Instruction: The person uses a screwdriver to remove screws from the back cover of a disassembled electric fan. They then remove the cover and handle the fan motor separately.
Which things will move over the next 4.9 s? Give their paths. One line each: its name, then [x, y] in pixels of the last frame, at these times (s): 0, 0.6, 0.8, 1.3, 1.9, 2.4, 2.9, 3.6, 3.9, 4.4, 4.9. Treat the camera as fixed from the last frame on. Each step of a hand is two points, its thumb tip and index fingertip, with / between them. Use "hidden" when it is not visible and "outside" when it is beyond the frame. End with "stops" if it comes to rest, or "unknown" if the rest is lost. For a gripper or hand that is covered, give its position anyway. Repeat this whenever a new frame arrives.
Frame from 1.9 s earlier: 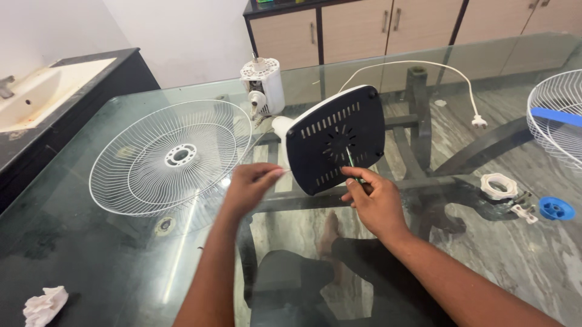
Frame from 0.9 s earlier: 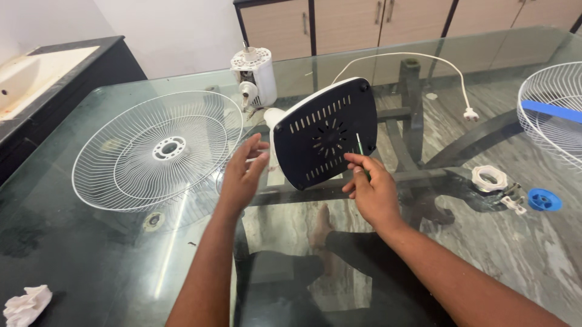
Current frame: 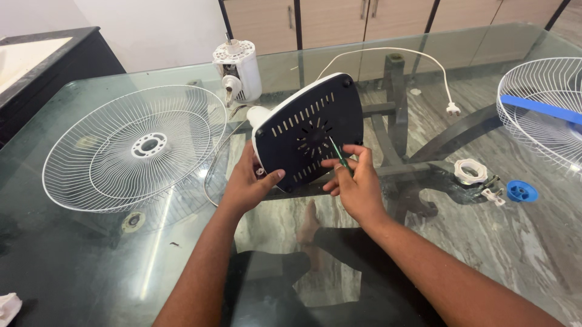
green screwdriver: [342, 159] [339, 155] [335, 157] [320, 169] [320, 169] [321, 167] [322, 167] [321, 166] [321, 166] [321, 163] [379, 127]
left hand: [281, 173]/[265, 142] [282, 176]/[267, 139] [282, 174]/[269, 142] [277, 158]/[268, 136] [276, 158]/[271, 140] [277, 158]/[270, 140] [277, 159]/[271, 139] [278, 160]/[269, 140] [278, 161]/[269, 139] [285, 168]/[272, 141] [286, 177]/[283, 136]
right hand: [339, 163]/[343, 149] [337, 157]/[339, 143] [333, 161]/[337, 146] [316, 171]/[314, 160] [316, 173]/[313, 159] [316, 173]/[314, 158] [317, 172]/[315, 159] [319, 171]/[315, 158] [319, 170]/[315, 157] [320, 167]/[316, 153] [366, 148]/[356, 131]

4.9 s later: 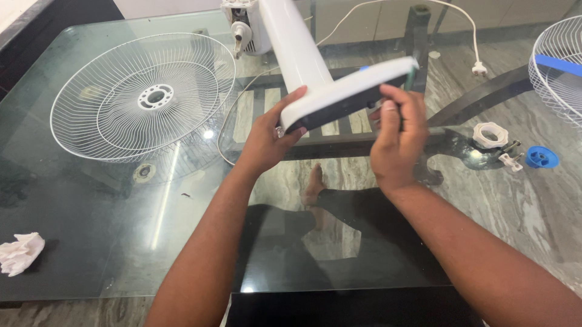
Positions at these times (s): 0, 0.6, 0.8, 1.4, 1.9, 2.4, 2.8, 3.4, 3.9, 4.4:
white fan stand with black-bottomed base: [332, 89] [341, 110] [346, 111] [367, 108] [396, 76] [411, 31] [408, 2] [440, 5] stops
green screwdriver: [408, 82] [412, 83] [400, 91] [387, 106] hidden hidden hidden outside outside outside
white fan motor: [246, 25] [246, 25] [246, 25] [246, 25] [246, 25] [246, 25] [246, 25] [246, 25] [246, 25] [260, 22]
left hand: [301, 137]/[301, 92] [300, 134]/[336, 113] [311, 141]/[345, 117] [327, 156]/[364, 138] [324, 141]/[335, 107] [330, 135]/[336, 103] [334, 148]/[337, 124] [327, 139]/[325, 118] [305, 129]/[299, 105] [293, 118]/[281, 95]
right hand: [392, 105]/[382, 86] [376, 100]/[400, 72] [358, 108]/[392, 78] [344, 116]/[375, 85] [370, 79]/[407, 58] [381, 31]/[424, 8] [381, 3]/outside outside outside [262, 38]/outside

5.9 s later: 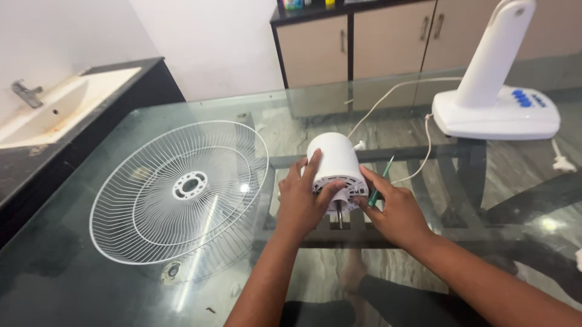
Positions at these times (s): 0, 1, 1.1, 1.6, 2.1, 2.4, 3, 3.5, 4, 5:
green screwdriver: [380, 183] [569, 8] [572, 10] [518, 28] hidden hidden hidden [410, 100] [389, 127] [363, 162]
white fan motor: [335, 169] outside outside outside [310, 105] [270, 195] [338, 120] [345, 81] [395, 142] [334, 199]
left hand: [342, 184]/[316, 151] [342, 95]/[251, 9] [352, 100]/[254, 9] [404, 131]/outside [327, 157]/[273, 67] [285, 151]/[254, 128] [361, 171]/[365, 45] [401, 180]/[324, 54] [454, 237]/[418, 92] [335, 127]/[331, 139]
right hand: [352, 202]/[361, 166] [456, 77]/outside [460, 79]/outside [454, 84]/outside [402, 139]/[322, 112] [298, 167]/[271, 176] [350, 123]/[335, 136] [450, 98]/[379, 81] [408, 81]/[366, 107] [346, 131]/[323, 151]

